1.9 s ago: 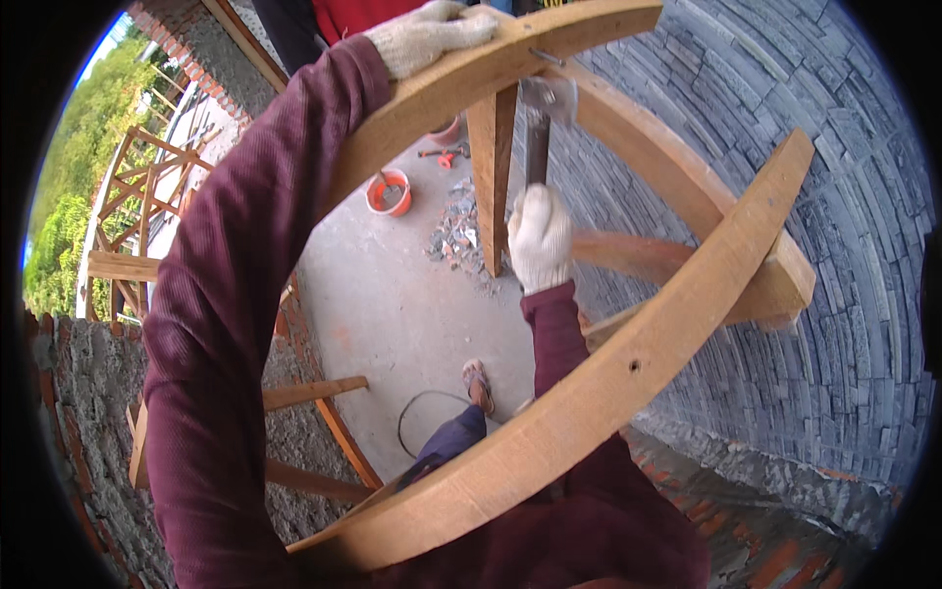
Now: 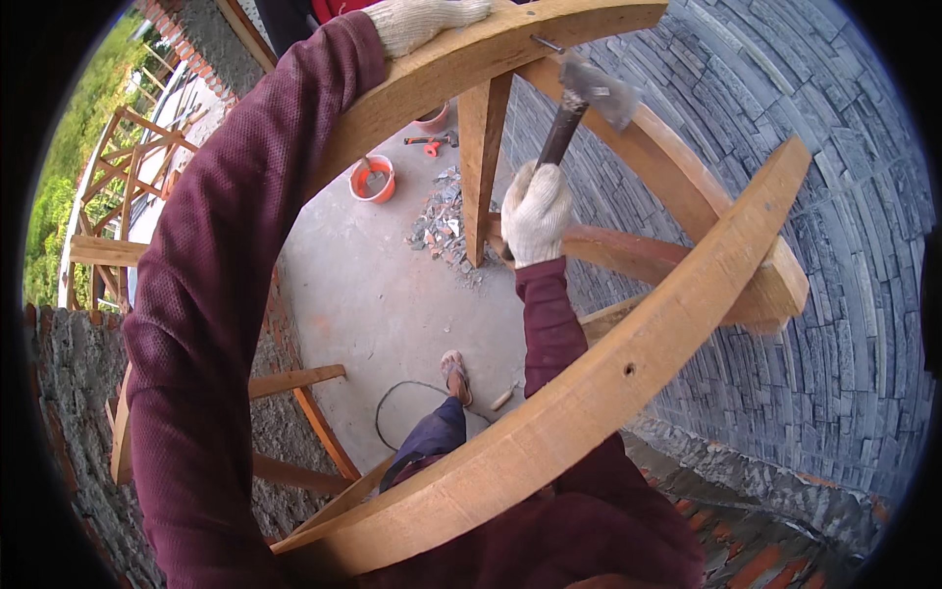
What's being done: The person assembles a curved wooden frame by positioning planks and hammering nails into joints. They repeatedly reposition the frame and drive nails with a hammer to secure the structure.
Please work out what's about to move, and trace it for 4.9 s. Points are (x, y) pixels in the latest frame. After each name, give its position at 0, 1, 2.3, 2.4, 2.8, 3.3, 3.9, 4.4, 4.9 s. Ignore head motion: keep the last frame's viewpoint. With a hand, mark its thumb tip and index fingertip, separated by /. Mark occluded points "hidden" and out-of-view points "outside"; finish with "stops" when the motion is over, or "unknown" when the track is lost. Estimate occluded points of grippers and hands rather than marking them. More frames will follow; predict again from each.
hatchet-style hammer with dark handle: (568, 124) (571, 118) (583, 118) (722, 183) (591, 129) (568, 146) (541, 139) (692, 193) (631, 121)
left hand: (487, 18)/(478, 14) outside/(486, 11) outside/(458, 11) outside/(462, 12) outside/(463, 15) outside/(456, 13) outside/(461, 11) outside/(457, 9) outside/(448, 23)
right hand: (529, 164)/(543, 175) (558, 174)/(540, 185) (572, 168)/(545, 172) (613, 174)/(560, 174) (548, 169)/(547, 178) (531, 190)/(528, 197) (531, 180)/(526, 192) (623, 193)/(569, 179) (578, 157)/(551, 165)

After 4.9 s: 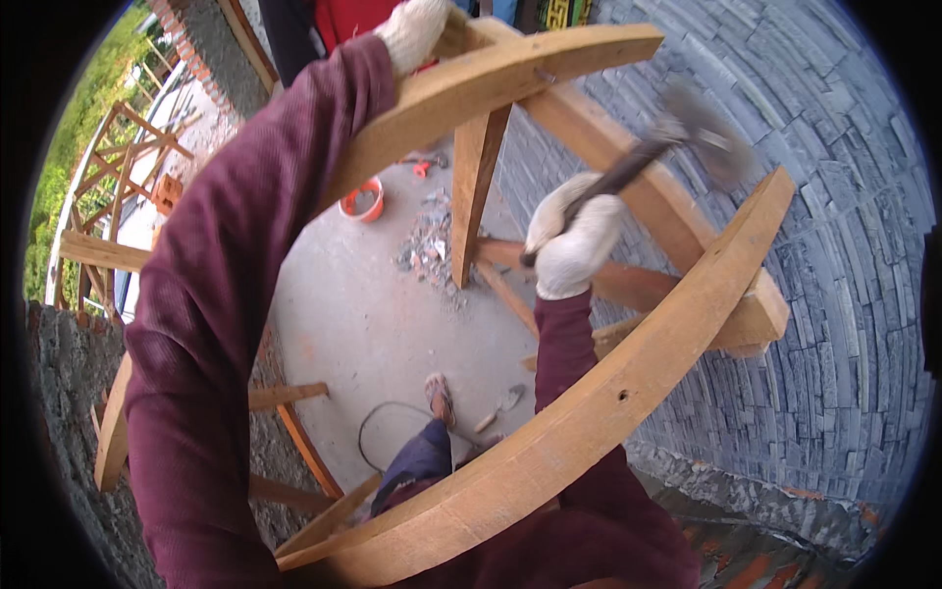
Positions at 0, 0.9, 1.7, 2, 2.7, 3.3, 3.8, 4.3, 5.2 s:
hatchet-style hammer with dark handle: (642, 159) (538, 155) (620, 180) (762, 248) (727, 277) (722, 189) (566, 126) (604, 173) (676, 226)
left hand: outside/(459, 40) outside/(472, 25) outside/(469, 29) outside/(466, 25) outside/(463, 23) outside/(457, 21) outside/(469, 21) outside/(453, 21) outside/(461, 25)
right hand: (588, 193)/(558, 198) (539, 202)/(529, 212) (556, 198)/(538, 207) (684, 242)/(612, 204) (641, 222)/(583, 209) (670, 209)/(596, 185) (549, 171)/(532, 184) (552, 194)/(527, 203) (581, 192)/(543, 200)

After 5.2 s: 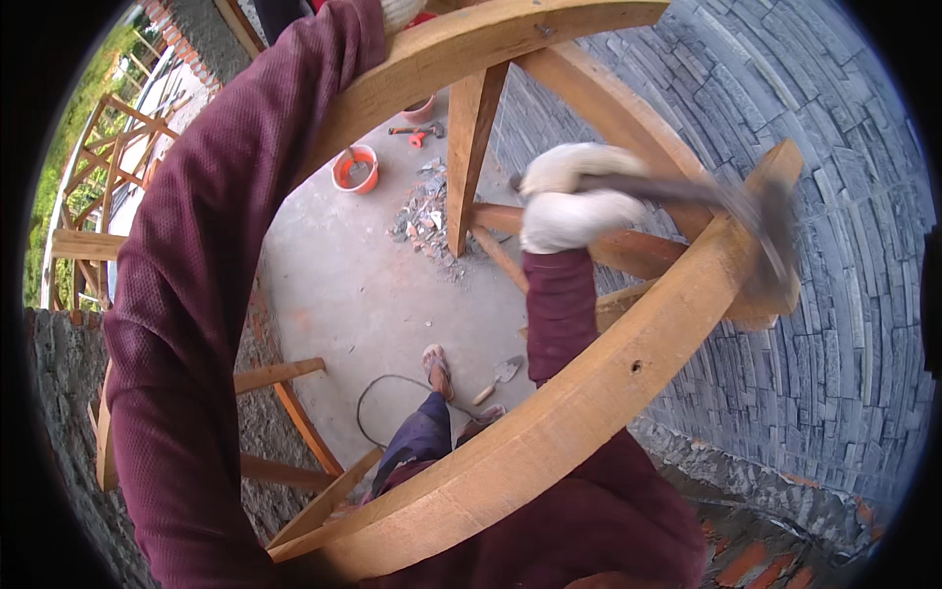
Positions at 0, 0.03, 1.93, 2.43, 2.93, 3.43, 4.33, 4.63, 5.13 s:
hatchet-style hammer with dark handle: (684, 193) (582, 112) (611, 113) (741, 167) (531, 85) (617, 130) (736, 157) (588, 113) (541, 101)
right hand: (587, 154)/(547, 163) (563, 150)/(532, 163) (573, 145)/(570, 153) (704, 187)/(615, 162) (528, 133)/(508, 147) (541, 156)/(543, 159) (631, 157)/(591, 142) (541, 151)/(518, 160) (539, 147)/(545, 154)

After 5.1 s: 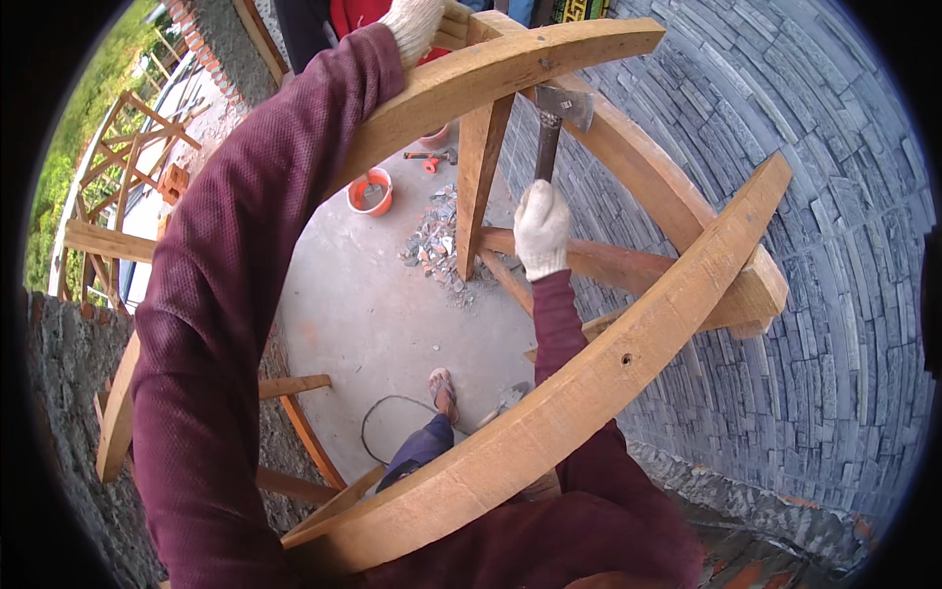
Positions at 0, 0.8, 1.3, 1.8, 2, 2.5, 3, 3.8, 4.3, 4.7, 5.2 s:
hatchet-style hammer with dark handle: (549, 141) (722, 191) (709, 226) (536, 127) (686, 229) (554, 138) (546, 118) (542, 117) (657, 215) (658, 181) (593, 292)
left hand: outside/(472, 21) outside/(447, 32) outside/(458, 17) outside/(443, 17) outside/(467, 21) outside/(440, 24) outside/(453, 20) outside/(448, 21) outside/(448, 19) outside/(460, 13) outside/(492, 28)
right hand: (547, 188)/(553, 194) (646, 201)/(594, 185) (596, 198)/(577, 195) (534, 165)/(524, 178) (642, 218)/(586, 197) (532, 174)/(517, 181) (537, 165)/(530, 179) (538, 159)/(526, 171) (575, 184)/(561, 177) (584, 168)/(555, 163) (531, 335)/(522, 335)

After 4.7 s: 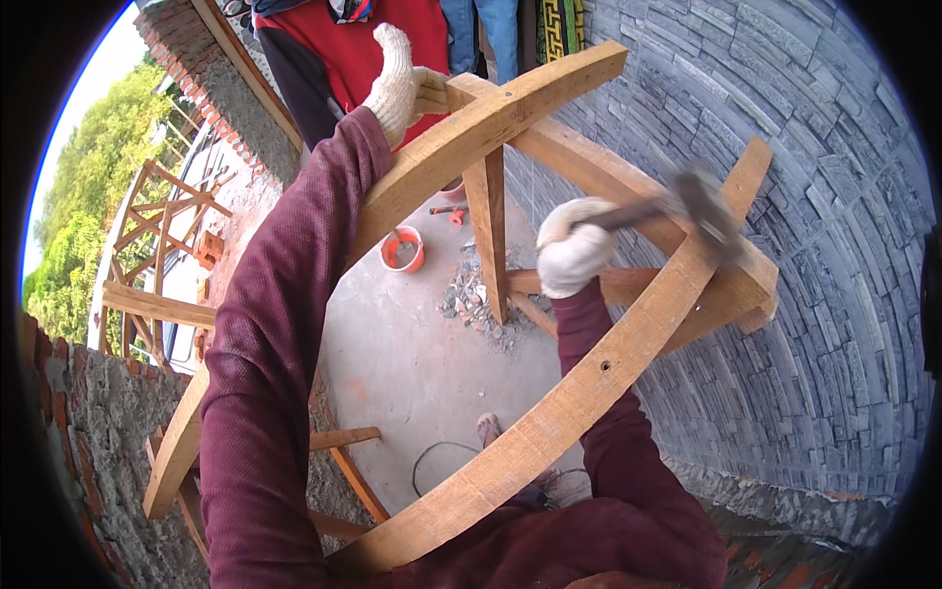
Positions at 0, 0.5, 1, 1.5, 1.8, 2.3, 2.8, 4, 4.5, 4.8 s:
hatchet-style hammer with dark handle: (648, 211) (613, 325) (589, 386) (573, 420) (534, 456) (556, 464) hidden (517, 463) (504, 472) (482, 445)
left hand: (381, 32)/(446, 83) (481, 54)/(472, 99) unknown
right hand: (575, 213)/(553, 212) (566, 374)/(558, 375) (576, 459)/(582, 463) (568, 449)/(569, 452) (522, 470)/(518, 481) (549, 495)/(553, 494) (570, 470)/(571, 476) (501, 473)/(504, 474) (493, 488)/(497, 486) (477, 456)/(480, 463)

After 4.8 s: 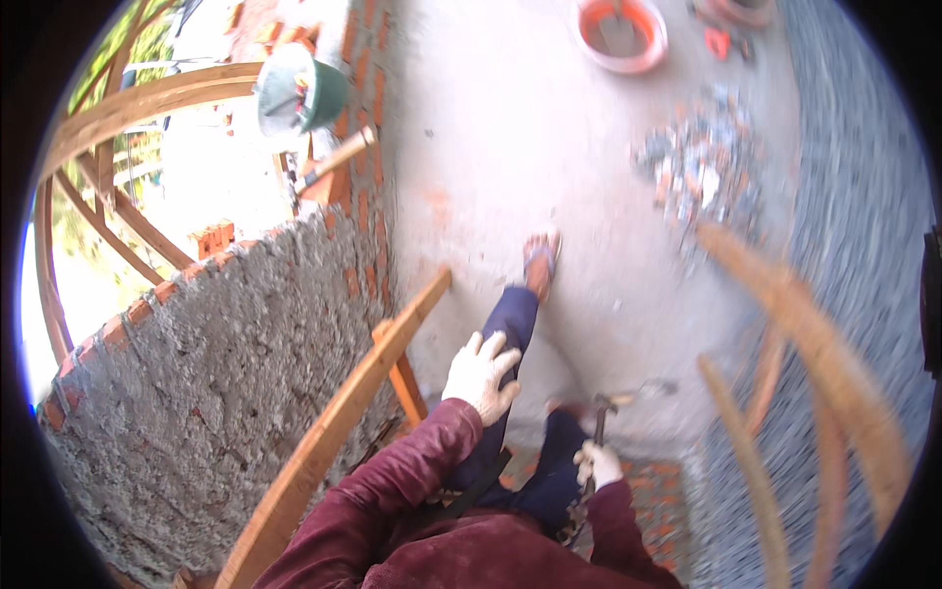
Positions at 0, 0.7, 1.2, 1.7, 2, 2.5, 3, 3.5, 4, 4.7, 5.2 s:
hatchet-style hammer with dark handle: (599, 427) hidden hidden hidden hidden hidden hidden (376, 26) (194, 358) hidden hidden
left hand: (514, 386)/(517, 354) (295, 143)/(295, 140) (321, 134)/(328, 134) (322, 110)/(344, 109) (365, 117)/(370, 123) (377, 121)/(383, 126) (226, 101)/(234, 97) unknown
right hand: (588, 446)/(585, 449) (685, 346)/(691, 344) (730, 190)/(728, 212) (732, 96)/(745, 125) (706, 39)/(726, 67) outside outside outside (208, 301)/(205, 285) unknown

